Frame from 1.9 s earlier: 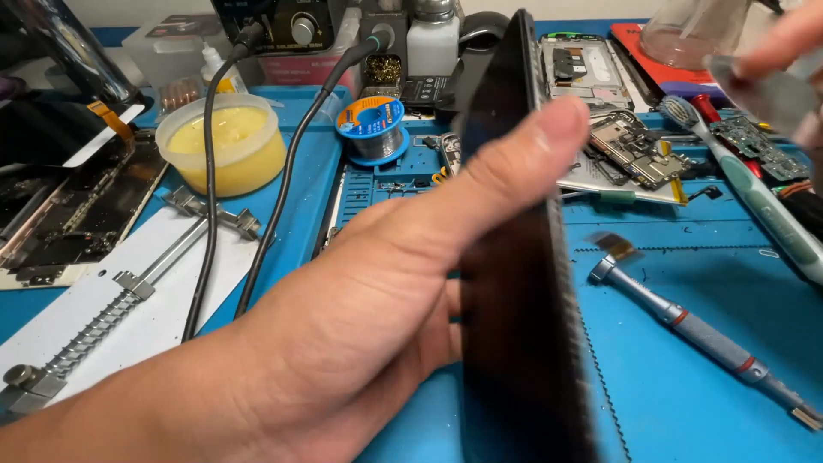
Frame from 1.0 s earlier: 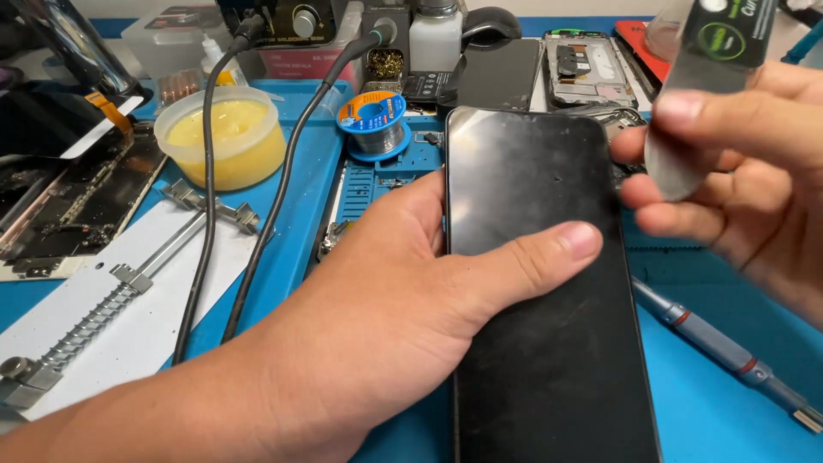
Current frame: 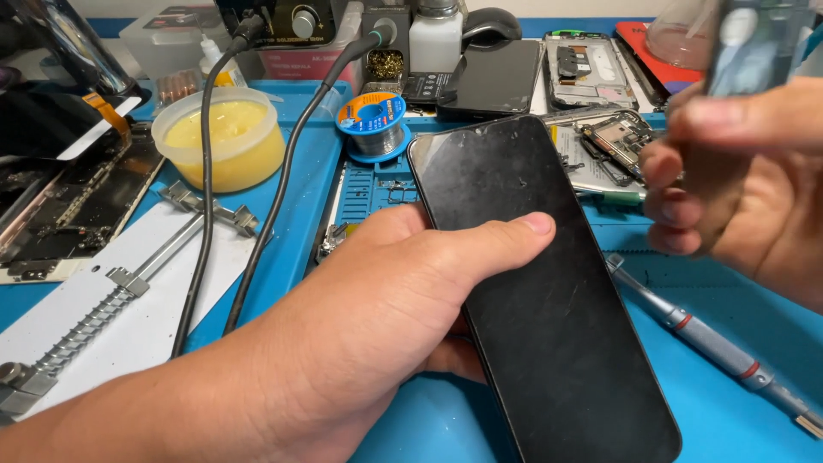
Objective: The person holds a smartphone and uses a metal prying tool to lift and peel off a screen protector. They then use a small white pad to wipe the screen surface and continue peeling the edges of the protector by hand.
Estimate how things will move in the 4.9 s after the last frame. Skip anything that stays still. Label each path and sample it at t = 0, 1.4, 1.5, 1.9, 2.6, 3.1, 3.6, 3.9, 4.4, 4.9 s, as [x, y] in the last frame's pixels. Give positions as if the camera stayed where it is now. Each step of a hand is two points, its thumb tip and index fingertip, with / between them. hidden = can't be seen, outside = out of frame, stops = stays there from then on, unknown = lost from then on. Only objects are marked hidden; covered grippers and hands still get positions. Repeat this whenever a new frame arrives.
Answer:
black smartphone: [540, 283] [545, 283] [547, 285] [567, 285] [598, 288] [601, 302] [582, 294] [597, 306] [600, 309] [620, 333]
flat metal pry tool with black label: [730, 109] [746, 130] [749, 132] [791, 92] [750, 130] [743, 151] [751, 61] [743, 74] [751, 88] [743, 107]
left hand: [549, 220]/[540, 244] [547, 224]/[545, 241] [550, 229]/[563, 246] [558, 233]/[573, 251] [589, 232]/[583, 223] [599, 230]/[636, 212] [572, 210]/[602, 257] [598, 238]/[618, 257] [620, 252]/[642, 249] [649, 320]/[665, 261]
right hand: [684, 114]/[694, 133] [744, 167]/[716, 148] [740, 169]/[721, 143] [720, 113]/[684, 102] [649, 176]/[643, 133] [653, 176]/[623, 152] [811, 93]/[732, 30] [720, 170]/[673, 119] [731, 208]/[664, 134] [621, 172]/[615, 165]

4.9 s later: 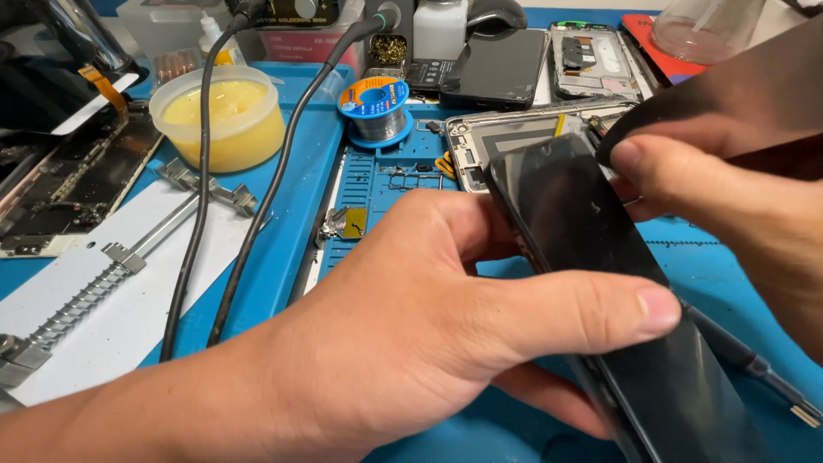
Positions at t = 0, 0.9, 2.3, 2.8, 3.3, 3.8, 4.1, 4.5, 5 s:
black smartphone: [617, 306] [632, 305] [620, 303] [621, 308] [625, 304] [619, 286] [594, 278] [594, 279] [583, 294]
flat metal pry tool with black label: [746, 90] [769, 78] [750, 91] [750, 88] [759, 78] [772, 59] [776, 58] [776, 57] [771, 69]
left hand: [648, 288]/[664, 238] [651, 315]/[662, 276] [636, 327]/[655, 274] [639, 336]/[665, 267] [641, 319]/[676, 244] [613, 283]/[644, 249] [576, 226]/[572, 145] [571, 230]/[567, 146] [581, 236]/[578, 154]
right hand: [621, 155]/[615, 150] [642, 139]/[621, 133] [647, 138]/[628, 130] [626, 146]/[605, 136] [640, 136]/[603, 156] [683, 117]/[647, 134] [688, 116]/[654, 123] [683, 116]/[651, 124] [658, 123]/[630, 135]

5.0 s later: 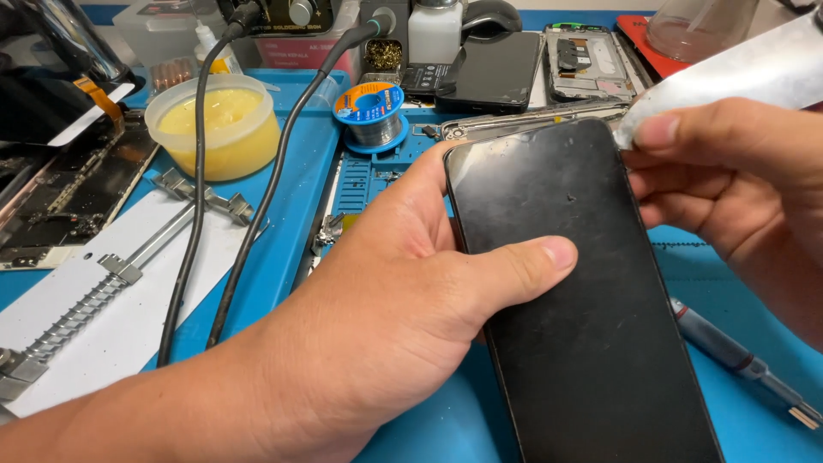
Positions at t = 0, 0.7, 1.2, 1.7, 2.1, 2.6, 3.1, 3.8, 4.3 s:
black smartphone: [574, 300] [579, 309] [544, 283] [509, 284] [515, 286] [522, 297] [526, 287] [530, 298] [535, 302]
flat metal pry tool with black label: [759, 71] [763, 86] [745, 73] [722, 81] [735, 85] [748, 88] [749, 91] [750, 94] [762, 97]
left hand: [569, 242]/[567, 159] [578, 260]/[575, 162] [538, 174]/[556, 149] [558, 146]/[576, 203] [555, 154]/[573, 200] [564, 180]/[579, 214] [569, 201]/[584, 227] [559, 217]/[594, 254] [561, 213]/[592, 244]
right hand: [648, 125]/[622, 138] [625, 139]/[614, 147] [644, 90]/[598, 107] [625, 118]/[588, 109] [612, 126]/[588, 142] [609, 143]/[578, 160] [615, 140]/[590, 156] [617, 150]/[592, 142] [619, 156]/[604, 161]

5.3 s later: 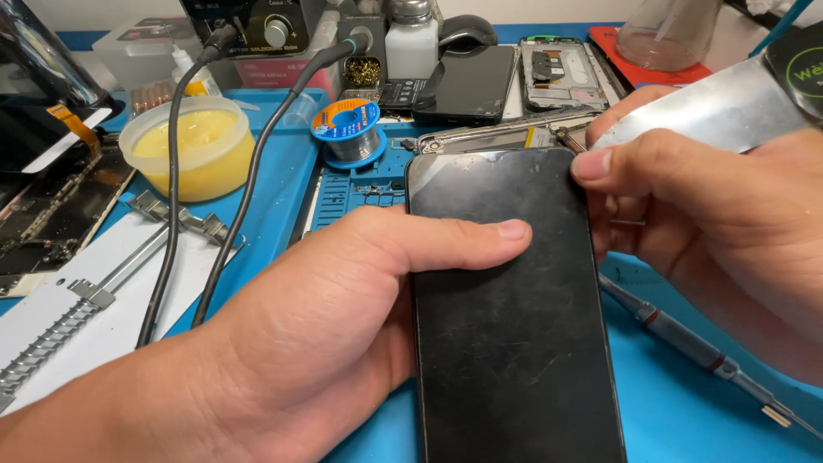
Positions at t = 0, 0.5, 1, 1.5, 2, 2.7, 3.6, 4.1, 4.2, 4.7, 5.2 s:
black smartphone: [512, 319] [511, 321] [509, 317] [511, 317] [509, 313] [496, 297] stops
flat metal pry tool with black label: [733, 108] [734, 106] [727, 105] [728, 106] [720, 109] [698, 100] [701, 97] [701, 96] stops
left hand: [524, 232]/[572, 265] [524, 237]/[567, 267] [522, 233]/[579, 249] [524, 235]/[577, 254] [524, 225]/[592, 250] [493, 204]/[560, 216] [491, 201]/[547, 207] [490, 201]/[543, 210] [490, 202]/[557, 205] [492, 202]/[555, 205] [492, 204]/[568, 201]
right hand: [587, 159]/[587, 163] [584, 165]/[592, 160] [579, 159]/[578, 171] [578, 158]/[593, 183] [563, 152]/[624, 220] [557, 177]/[539, 175] [563, 189]/[549, 131] [560, 182]/[551, 126] [564, 174]/[553, 156] [563, 183]/[570, 184] [568, 186]/[549, 150]

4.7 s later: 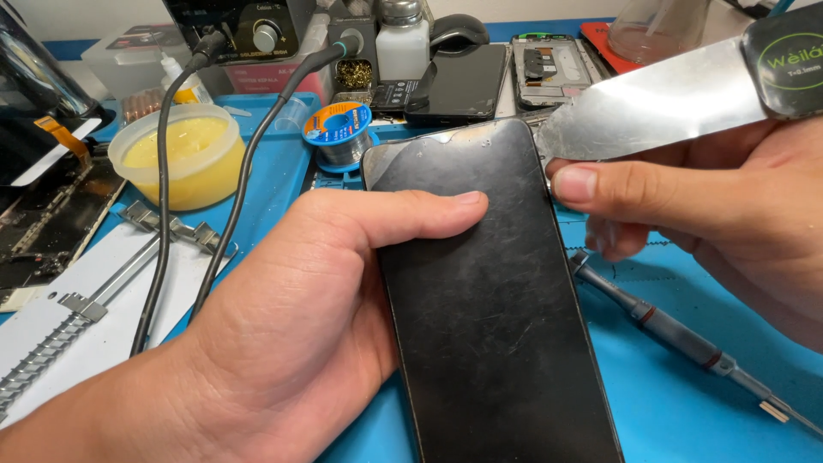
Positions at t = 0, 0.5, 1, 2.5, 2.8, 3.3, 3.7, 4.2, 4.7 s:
flat metal pry tool with black label: [702, 87] [699, 93] [708, 84] [715, 100] [711, 91] [705, 89] [707, 96] [702, 98] [697, 120]
left hand: [482, 203]/[548, 204] [483, 205]/[561, 199] [485, 203]/[551, 204] [494, 195]/[574, 201] [492, 198]/[548, 216] [495, 206]/[551, 213] [489, 207]/[557, 210] [495, 200]/[542, 232] [494, 198]/[557, 214]
right hand: [556, 181]/[563, 182] [561, 184]/[541, 148] [591, 144]/[555, 118] [592, 146]/[550, 121] [586, 137]/[544, 115] [587, 138]/[543, 114] [605, 139]/[550, 118] [604, 148]/[572, 94] [578, 172]/[572, 131]

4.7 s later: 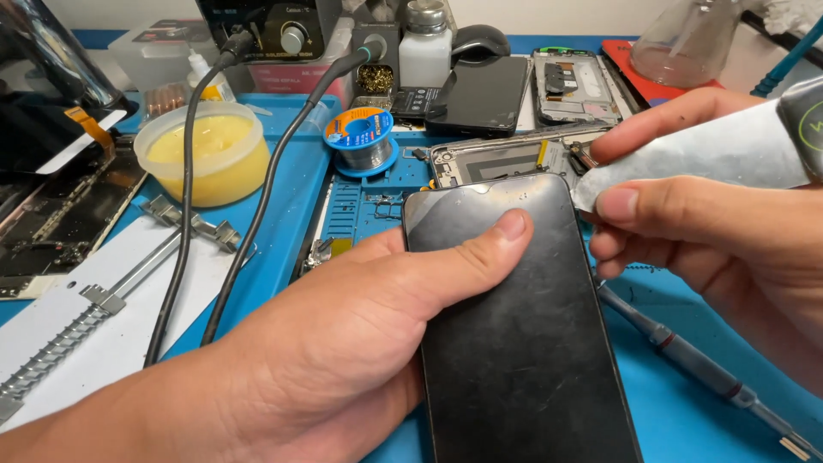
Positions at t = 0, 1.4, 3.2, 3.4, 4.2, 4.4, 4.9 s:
black smartphone: [518, 332] [549, 304] [547, 290] [519, 266] [497, 308] [500, 316] [510, 316]
flat metal pry tool with black label: [733, 152] [772, 112] hidden [754, 76] [739, 239] [731, 265] [755, 277]
left hand: [527, 222]/[587, 240] [511, 210]/[513, 130] [541, 273]/[536, 179] [514, 233]/[520, 182] [511, 256]/[519, 170] [515, 256]/[518, 160] [517, 258]/[522, 168]
right hand: [606, 196]/[601, 153] [659, 156]/[648, 95] unknown

